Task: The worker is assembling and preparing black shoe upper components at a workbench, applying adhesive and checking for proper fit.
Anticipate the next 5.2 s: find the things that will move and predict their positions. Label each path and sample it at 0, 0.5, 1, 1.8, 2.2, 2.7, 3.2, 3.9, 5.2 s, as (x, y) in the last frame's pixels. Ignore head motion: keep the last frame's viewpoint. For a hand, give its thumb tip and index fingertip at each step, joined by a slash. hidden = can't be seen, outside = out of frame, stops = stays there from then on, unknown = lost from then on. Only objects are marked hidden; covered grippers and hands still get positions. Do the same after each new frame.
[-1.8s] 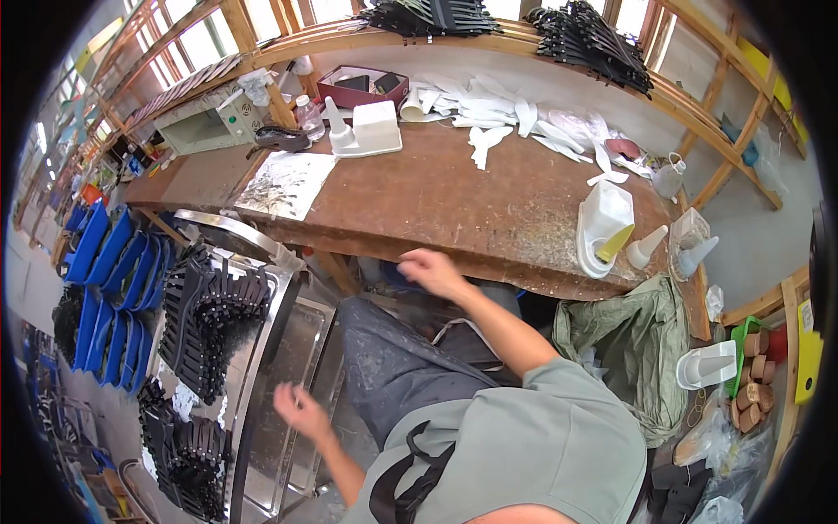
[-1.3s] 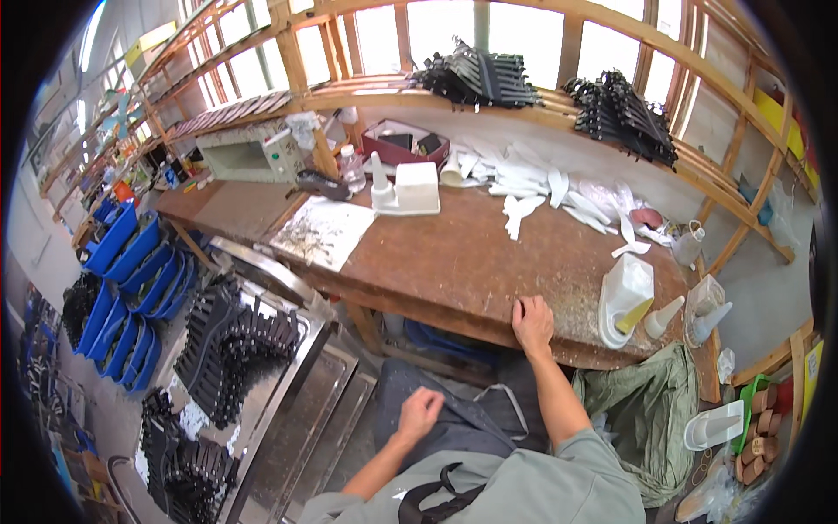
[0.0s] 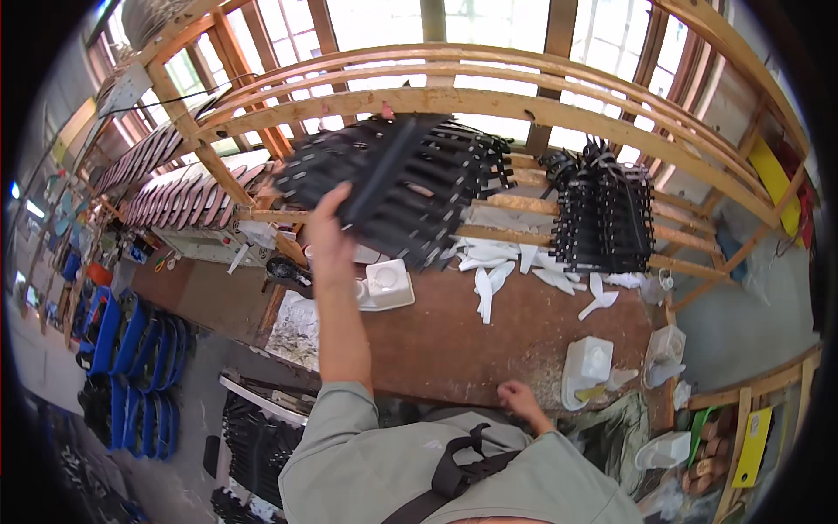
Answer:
stack of black strappy shoe uppers: (390, 183) (397, 364) (498, 306) (550, 320) (550, 320) (550, 320) (550, 320) (550, 320) hidden
stack of black strappy shoe uppers: (602, 212) (602, 212) (602, 212) (584, 198) (570, 211) (563, 199) (460, 254) (473, 332) (507, 316)
left hand: (343, 187)/(344, 179) (336, 356)/(347, 345) (444, 318)/(433, 310) (548, 201)/(553, 201) (528, 221)/(528, 211) (542, 221)/(543, 212) (396, 264)/(414, 258) (426, 344)/(428, 334) (449, 371)/(446, 380)
right hand: (496, 389)/(496, 392) (462, 327)/(444, 323) (578, 285)/(575, 284) (564, 245)/(561, 244) (614, 262)/(627, 240) (561, 240)/(565, 231) (507, 337)/(495, 339) (540, 299)/(531, 298) (532, 414)/(532, 415)

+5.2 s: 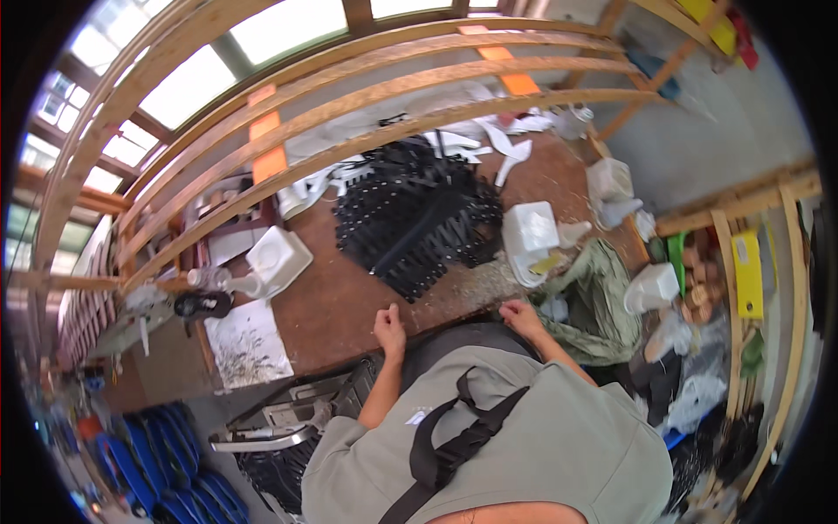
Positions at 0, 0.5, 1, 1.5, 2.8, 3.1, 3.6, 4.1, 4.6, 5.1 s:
stack of black strappy shoe uppers: (416, 220) (406, 218) (409, 223) (410, 222) (410, 207) stops
single black strappy shoe upper: hidden hidden hidden hidden (438, 300) (426, 314) (428, 321) (430, 337) (434, 356) (424, 355)
left hand: (387, 308)/(391, 317) (378, 260)/(373, 255) (444, 204)/(446, 191) (438, 209)/(438, 201) (421, 269)/(422, 237) (398, 301)/(407, 289) (375, 341)/(374, 329) (359, 363)/(355, 347) (361, 375)/(366, 369) (360, 374)/(358, 362)
right hand: (496, 308)/(497, 307) (436, 217)/(448, 191) (426, 261)/(430, 248) (438, 239)/(448, 225) (449, 288)/(444, 279) (432, 301)/(426, 294) (408, 282)/(403, 270) (400, 326)/(387, 312) (428, 343)/(417, 337) (391, 357)/(382, 341)

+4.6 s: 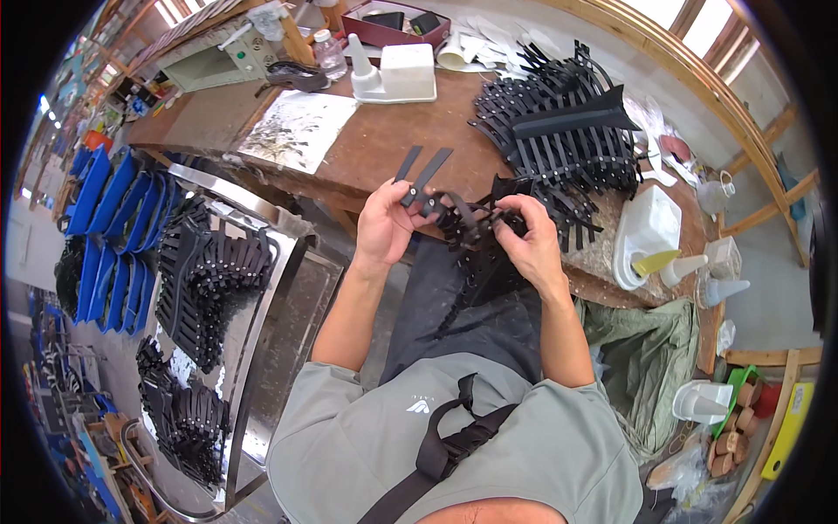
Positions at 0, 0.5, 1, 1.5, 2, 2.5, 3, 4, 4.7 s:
single black strappy shoe upper: (498, 242) (479, 245) (479, 244) (489, 252) (489, 259) (496, 250) (495, 248) (489, 253) (490, 260)
left hand: (401, 187)/(414, 186) (390, 209)/(400, 197) (392, 204)/(401, 197) (433, 215)/(430, 206) (450, 226)/(449, 216) (448, 215)/(445, 205) (409, 209)/(434, 204) (446, 220)/(446, 208) (457, 223)/(464, 209)
right hand: (502, 225)/(500, 203) (448, 207)/(459, 176) (426, 238)/(433, 202) (448, 236)/(458, 215) (467, 236)/(471, 220) (472, 228)/(487, 209) (454, 239)/(456, 219) (477, 209)/(482, 182) (476, 207)/(477, 190)

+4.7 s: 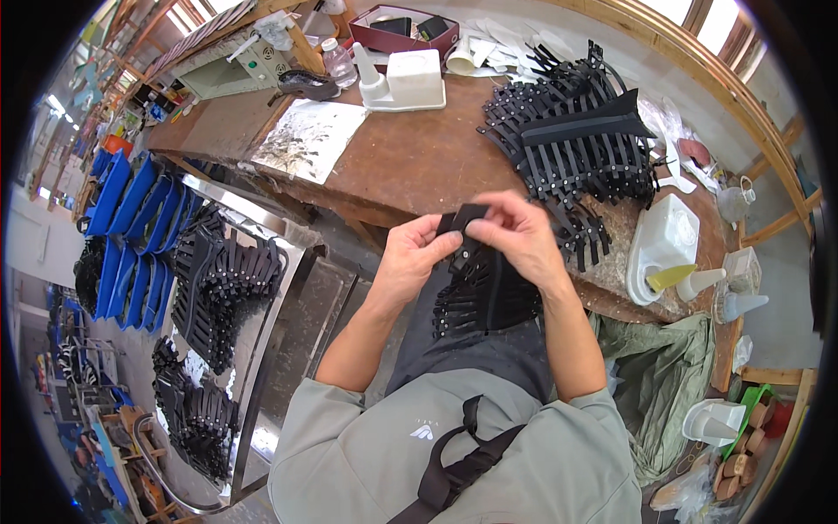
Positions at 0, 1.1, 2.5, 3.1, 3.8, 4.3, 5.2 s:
single black strappy shoe upper: (492, 275) (510, 286) (557, 259) (549, 261) (534, 247) (521, 237) (538, 236)
yellow glue brush: (670, 276) (670, 276) (675, 307) (664, 333) (631, 242) (581, 205) (634, 209)
left hand: (458, 237)/(466, 222) (509, 262)/(508, 262) (541, 256)/(544, 252) (536, 249)/(540, 246) (545, 257)/(549, 254) (542, 251)/(551, 250) (538, 243)/(545, 240)
right hand: (479, 220)/(480, 202) (504, 234)/(502, 229) (669, 306)/(669, 302) (661, 329)/(664, 322) (631, 245)/(631, 234) (573, 210)/(572, 198) (622, 221)/(620, 217)

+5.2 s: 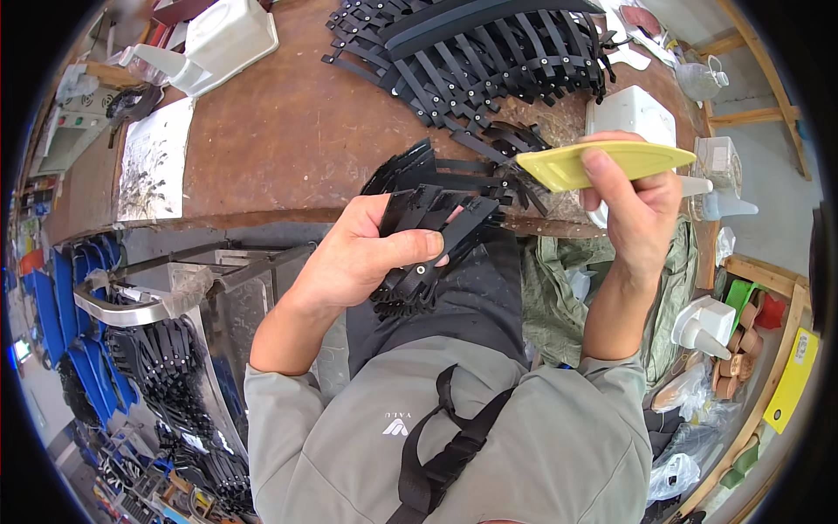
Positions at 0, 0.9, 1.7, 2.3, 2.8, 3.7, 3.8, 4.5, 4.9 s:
single black strappy shoe upper: (439, 223) (437, 227) (427, 226) (413, 233) (415, 243) (403, 262) stops
yellow glue brush: (602, 162) (580, 143) (643, 196) (650, 206) stops
left hand: (440, 243)/(453, 220) (453, 254)/(464, 227) (308, 239)/(316, 207) (271, 218)/(280, 184) (252, 207)/(261, 188) (283, 249)/(297, 219) (294, 257)/(309, 230) (280, 223)/(296, 196) (289, 221)/(303, 201)
right hand: (579, 175)/(573, 163) (546, 151)/(542, 134) (633, 192)/(637, 188) (458, 242)/(467, 235) (547, 245)/(547, 248) (425, 229)/(414, 181) (389, 222)/(375, 156) (366, 196)/(358, 185) (357, 212)/(352, 209)

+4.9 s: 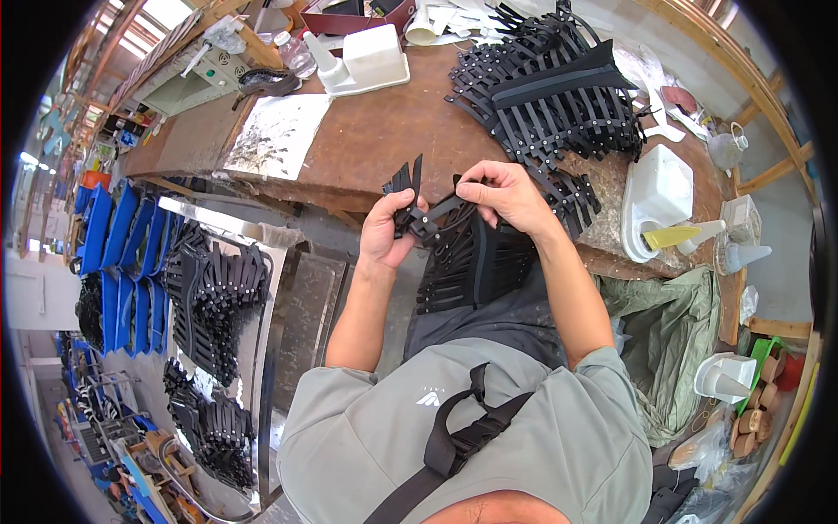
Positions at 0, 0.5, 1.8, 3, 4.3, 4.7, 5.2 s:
single black strappy shoe upper: (479, 246) (470, 255) (488, 254) (502, 257) (501, 247) (498, 249) (500, 255)
left hand: (405, 192)/(417, 184) (448, 215)/(459, 193) (484, 220)/(491, 216) (493, 223)/(492, 225) (504, 211)/(509, 212) (505, 218)/(505, 226) (521, 228)/(523, 237)
right hand: (462, 191)/(456, 193) (447, 195)/(452, 194) (493, 198)/(488, 194) (507, 208)/(496, 194) (515, 207)/(511, 190) (513, 205)/(505, 195) (509, 211)/(507, 204)

